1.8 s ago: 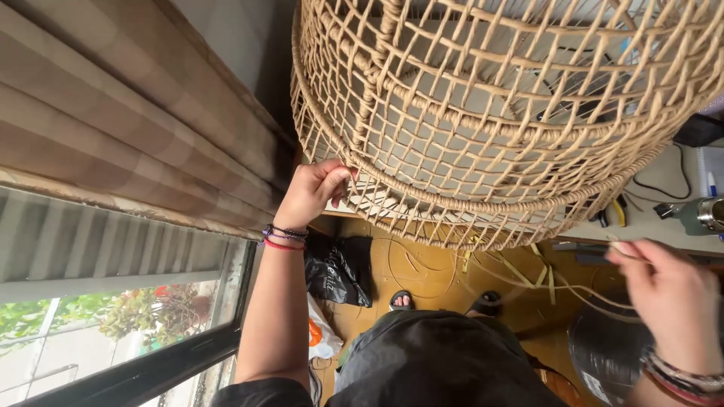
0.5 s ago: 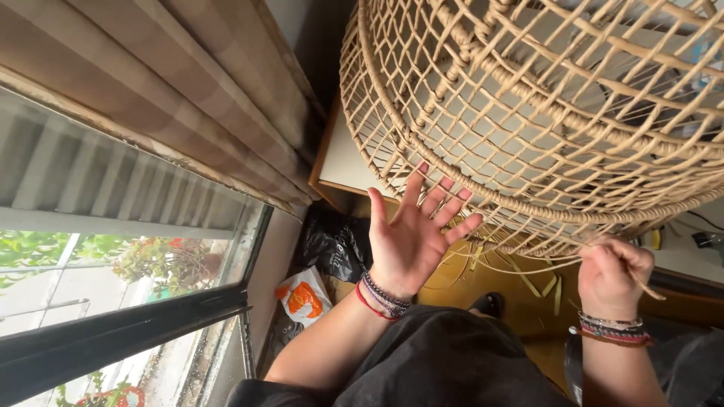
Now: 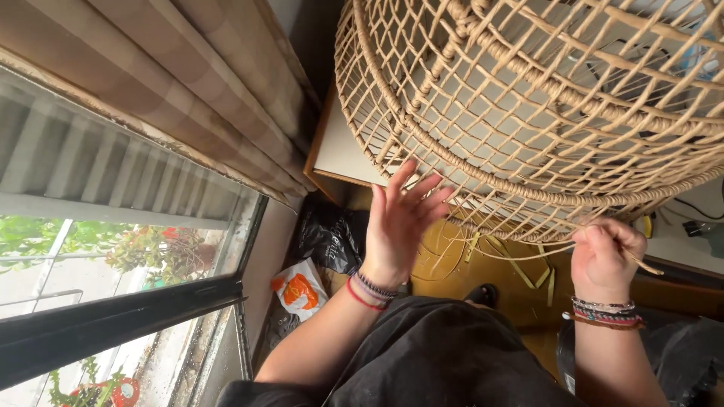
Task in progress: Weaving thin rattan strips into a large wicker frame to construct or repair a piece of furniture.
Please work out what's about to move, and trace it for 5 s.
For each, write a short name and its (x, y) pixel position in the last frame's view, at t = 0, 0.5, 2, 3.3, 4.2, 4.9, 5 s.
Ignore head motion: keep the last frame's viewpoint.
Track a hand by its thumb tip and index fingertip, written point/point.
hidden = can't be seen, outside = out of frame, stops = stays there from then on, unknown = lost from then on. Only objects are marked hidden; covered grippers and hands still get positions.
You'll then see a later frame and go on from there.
large woven wicker frame: (520, 107) (520, 107) (535, 90) (510, 79) (509, 78) (534, 74) (541, 71)
long thin rattan strip: (543, 254) (544, 253) (527, 270) (466, 199) (480, 204) (519, 218) (542, 238)
left hand: (374, 186)/(416, 163) (399, 160)/(388, 137) (368, 113)/(370, 102) (442, 209)/(429, 216) (468, 207)/(460, 209) (478, 199)/(463, 201) (520, 230)/(521, 209)
right hand: (591, 230)/(588, 236) (602, 224)/(599, 227) (538, 224)/(557, 255) (481, 203)/(467, 187) (483, 228)/(482, 189) (537, 238)/(538, 229) (557, 261)/(561, 248)

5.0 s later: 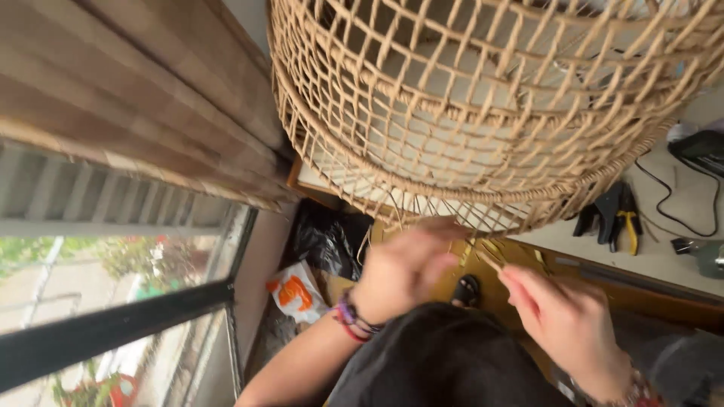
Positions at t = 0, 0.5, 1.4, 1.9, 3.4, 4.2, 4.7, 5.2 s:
large woven wicker frame: (475, 102) (482, 90) (503, 94) (507, 89) (509, 87) (490, 95) (470, 113) (470, 113)
long thin rattan strip: (490, 262) (456, 219) (490, 221) (486, 217) (544, 217) (513, 255) (439, 247) (432, 270)
left hand: (456, 259)/(459, 237) (447, 220)/(439, 240) (492, 225)/(482, 235) (483, 221)/(474, 226) (512, 233)/(501, 228) (419, 241)/(407, 229) (439, 258)/(450, 273) (433, 279)/(421, 287)
right hand: (504, 286)/(507, 273) (466, 224)/(453, 205) (505, 220)/(485, 203) (499, 216)/(482, 206) (572, 209)/(560, 206) (548, 269)/(539, 266) (488, 265)/(468, 265) (447, 232)/(454, 257)

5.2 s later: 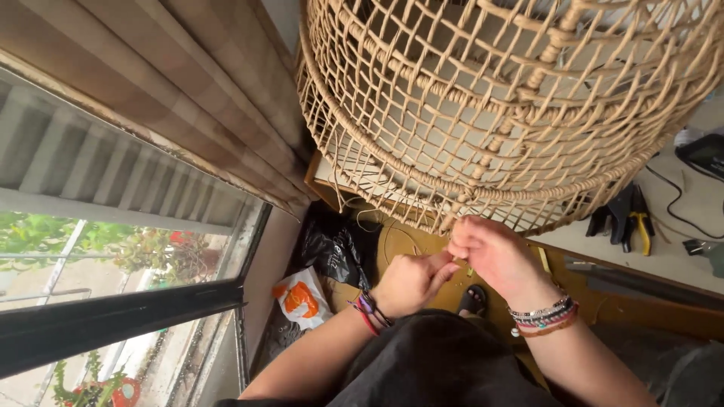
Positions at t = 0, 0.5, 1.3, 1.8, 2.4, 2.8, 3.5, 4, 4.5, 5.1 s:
large woven wicker frame: (492, 107) (492, 107) (511, 104) (513, 106) (506, 107) (507, 106) (501, 106) (504, 105) stops
long thin rattan strip: (455, 258) (497, 276) (519, 322) (567, 350) (534, 314) (511, 249) (551, 333) (548, 320) (564, 346) (488, 228)
left hand: (456, 265)/(444, 275) (386, 243)/(386, 244) (432, 226)/(424, 222) stops
right hand: (470, 220)/(477, 245) (548, 233)/(556, 272) (543, 233)/(540, 225) (635, 252)/(629, 248) (585, 245)/(591, 244) (534, 241)/(543, 229) (602, 255)/(590, 236) (653, 256)/(644, 262) (630, 259)/(627, 257) (487, 232)/(488, 228)

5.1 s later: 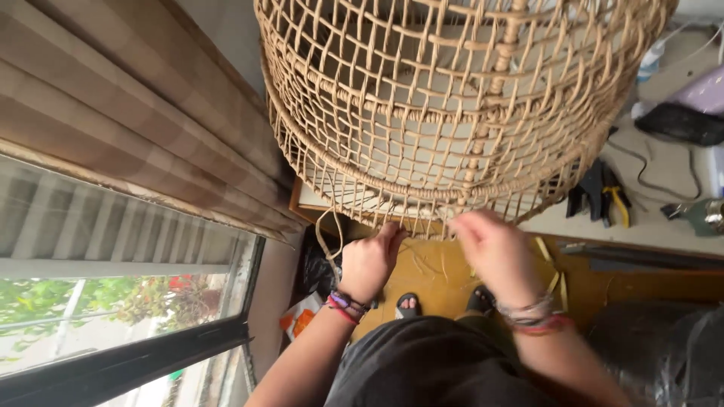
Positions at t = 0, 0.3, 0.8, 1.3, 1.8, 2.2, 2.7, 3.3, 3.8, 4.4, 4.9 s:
long thin rattan strip: (452, 224) (511, 306) (449, 220) (458, 221) (483, 259) (504, 291) (550, 312) (483, 227) (459, 225) (514, 288) (458, 256)
right hand: (452, 227)/(453, 224) (529, 231)/(519, 222) (453, 229)/(458, 227) (491, 234)/(471, 216) (523, 223)/(519, 217) (535, 227)/(522, 215) (600, 220)/(594, 225) (497, 228)/(501, 222) (468, 231)/(474, 229) (541, 225)/(551, 223) (462, 226)/(478, 240)

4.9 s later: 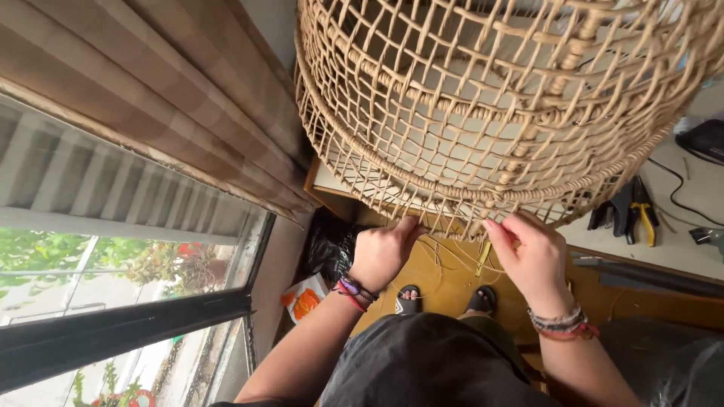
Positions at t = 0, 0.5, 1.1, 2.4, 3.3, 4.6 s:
large woven wicker frame: (492, 107) (478, 116) stops
long thin rattan strip: (475, 258) (478, 283) (494, 274) (496, 298) (508, 331) (505, 313)
left hand: (423, 230)/(414, 225) (405, 252)/(413, 218) (369, 185)/(378, 171) (351, 188)/(361, 181) (367, 175)/(375, 170) (368, 184)/(383, 184)
right hand: (484, 228)/(498, 244) (502, 232)/(513, 244) (513, 228)/(527, 227) (509, 236)/(514, 239) (509, 244)/(518, 244) (512, 241)/(509, 238)

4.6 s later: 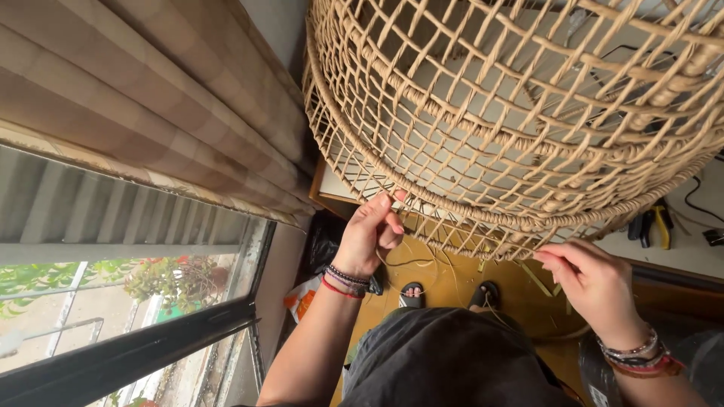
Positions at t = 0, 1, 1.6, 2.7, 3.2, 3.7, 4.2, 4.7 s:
long thin rattan strip: (543, 337) (504, 317) (500, 265) (507, 270) (507, 269) (523, 289) (517, 298) (553, 313)
left hand: (389, 199)/(406, 199) (396, 231)/(403, 210) (397, 221)/(413, 204) (448, 239)/(457, 210) (447, 237)/(460, 207) (434, 258)/(445, 247) (476, 291)/(518, 306) (546, 321)/(542, 252)
right hand: (544, 257)/(539, 253) (526, 255)/(556, 281) (542, 253)/(565, 279) (536, 244)/(538, 271) (542, 237)/(533, 248) (545, 244)/(543, 251) (532, 300)/(519, 294) (575, 267)/(569, 253)

